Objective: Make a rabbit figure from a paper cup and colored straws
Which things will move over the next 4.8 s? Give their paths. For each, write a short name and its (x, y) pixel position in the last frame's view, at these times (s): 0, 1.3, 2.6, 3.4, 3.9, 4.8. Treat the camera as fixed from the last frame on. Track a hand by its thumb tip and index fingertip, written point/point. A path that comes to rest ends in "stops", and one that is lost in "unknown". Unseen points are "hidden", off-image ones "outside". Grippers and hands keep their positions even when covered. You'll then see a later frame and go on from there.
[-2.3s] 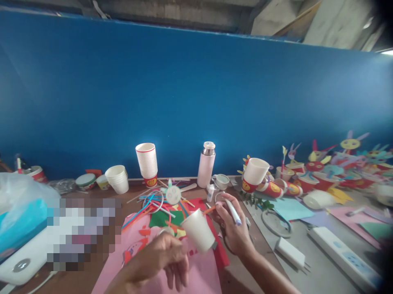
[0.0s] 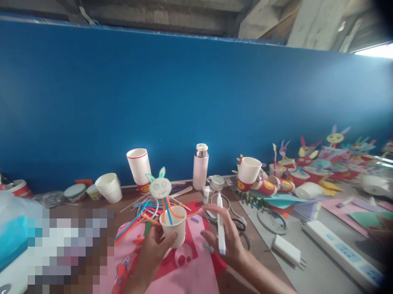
paper cup rabbit with straws: (174, 227) (187, 230) (189, 232) (187, 235) (190, 232) (186, 237)
white marker pen: (220, 225) (201, 240) (203, 241) (202, 243) (205, 240) (214, 235)
left hand: (176, 230)/(169, 217) (182, 232)/(180, 223) (173, 227)/(170, 227) (174, 228)/(173, 225) (176, 232)/(173, 215) (192, 241)/(186, 220)
right hand: (204, 234)/(206, 212) (185, 255)/(189, 222) (190, 249)/(189, 223) (187, 252)/(189, 227) (191, 248)/(191, 222) (204, 228)/(196, 219)

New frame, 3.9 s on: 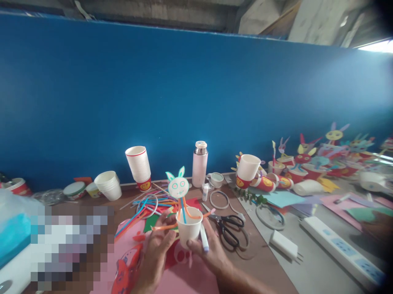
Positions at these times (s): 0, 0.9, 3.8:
paper cup rabbit with straws: (189, 228) (185, 234) (186, 236)
white marker pen: (204, 236) (213, 231) (215, 228)
left hand: (176, 228)/(173, 212) (191, 237)/(185, 217) (184, 238)/(185, 222)
right hand: (190, 244)/(190, 218) (203, 224)/(195, 215) (201, 223)/(195, 225)

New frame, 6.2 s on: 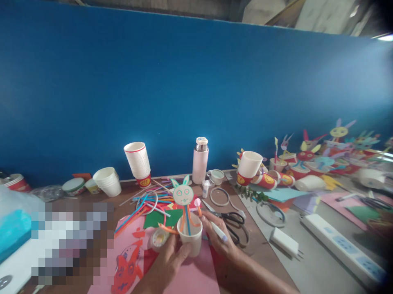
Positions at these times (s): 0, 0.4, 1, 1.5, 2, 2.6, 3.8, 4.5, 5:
paper cup rabbit with straws: (190, 235) (191, 237) (191, 236) (192, 241) (192, 243) (192, 244) (182, 236) (156, 210) (171, 199)
white marker pen: (218, 231) (220, 230) (219, 232) (219, 234) (218, 234) (218, 234) (218, 235) (218, 224) (199, 245)
left hand: (191, 240)/(190, 219) (180, 233)/(186, 227) (179, 228)/(182, 217) (179, 226)/(183, 220) (179, 226)/(186, 221) (180, 227)/(186, 223) (164, 218)/(170, 212) (136, 203)/(142, 198) (156, 192)/(160, 188)
right hand: (208, 229)/(204, 215) (204, 218)/(196, 213) (204, 218)/(197, 214) (202, 221)/(196, 218) (202, 222)/(195, 219) (202, 221)/(195, 219) (203, 221)/(194, 219) (214, 213)/(201, 212) (199, 239)/(195, 241)

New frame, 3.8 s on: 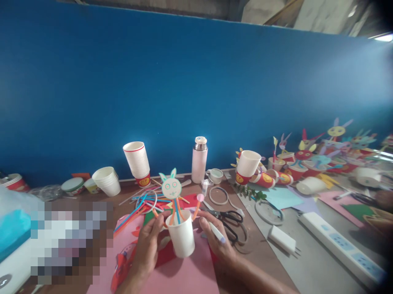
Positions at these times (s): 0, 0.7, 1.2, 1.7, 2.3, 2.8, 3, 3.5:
paper cup rabbit with straws: (181, 234) (156, 209) (170, 199) (179, 184) (176, 195) (173, 206) (173, 211) (175, 221)
white marker pen: (217, 233) (217, 222) (198, 243) (192, 246) (189, 241) (187, 239) (190, 239) (208, 216)
pink paper scrap with hole: hidden (180, 246) (180, 246) (180, 246) (180, 246) (180, 246) (180, 246) (195, 233)
left hand: (163, 217)/(169, 211) (136, 202)/(141, 197) (156, 191)/(159, 188) (169, 178)/(171, 177) (164, 186)/(167, 184) unknown
right hand: (202, 219)/(193, 217) (213, 212)/(200, 210) (198, 238)/(194, 239) (194, 240)/(192, 239) (189, 243)/(189, 236) (188, 243)/(187, 239) (189, 240)/(188, 241) (200, 220)/(201, 223)

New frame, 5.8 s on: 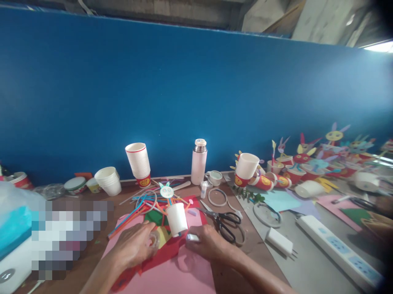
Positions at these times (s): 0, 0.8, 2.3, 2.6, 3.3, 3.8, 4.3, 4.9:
white marker pen: (193, 238) (203, 221) (177, 266) (193, 261) stops
pink paper scrap with hole: (186, 259) (187, 236) (151, 199) (150, 196) (189, 217) (193, 216) (192, 225) (192, 231)
right hand: (191, 243)/(187, 243) (194, 224)/(194, 228) (177, 267)/(184, 259) (186, 244)/(186, 249) (194, 217)/(194, 221) (198, 210)/(199, 216) (195, 215)/(197, 223) (199, 221)/(197, 227)

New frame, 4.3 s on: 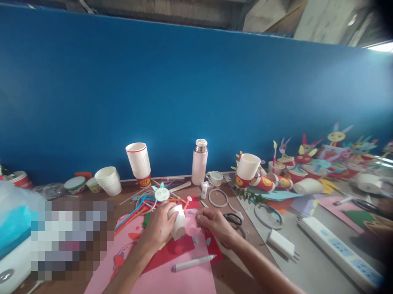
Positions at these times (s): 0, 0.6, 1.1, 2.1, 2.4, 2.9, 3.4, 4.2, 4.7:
paper cup rabbit with straws: (177, 222) (174, 218) (179, 226) (173, 229) (169, 224) (161, 220) stops
pink paper scrap with hole: (192, 226) (192, 232) (192, 235) (192, 235) (192, 235) (192, 235) (196, 237) (195, 206) (196, 207)
left hand: (175, 212)/(179, 211) (170, 212)/(170, 216) (174, 216)/(172, 221) (170, 217)/(169, 222) (168, 213)/(167, 220) (182, 218)/(186, 221) (192, 235)/(198, 234) (191, 203)/(190, 211) (193, 203)/(191, 209)
right hand: (196, 216)/(198, 224) (199, 222)/(198, 228) (207, 207)/(204, 205) (207, 204)/(207, 207) (208, 201)/(209, 204) (204, 206)/(205, 208) (203, 209)/(203, 211) (207, 213)/(202, 215) (206, 216)/(200, 217)

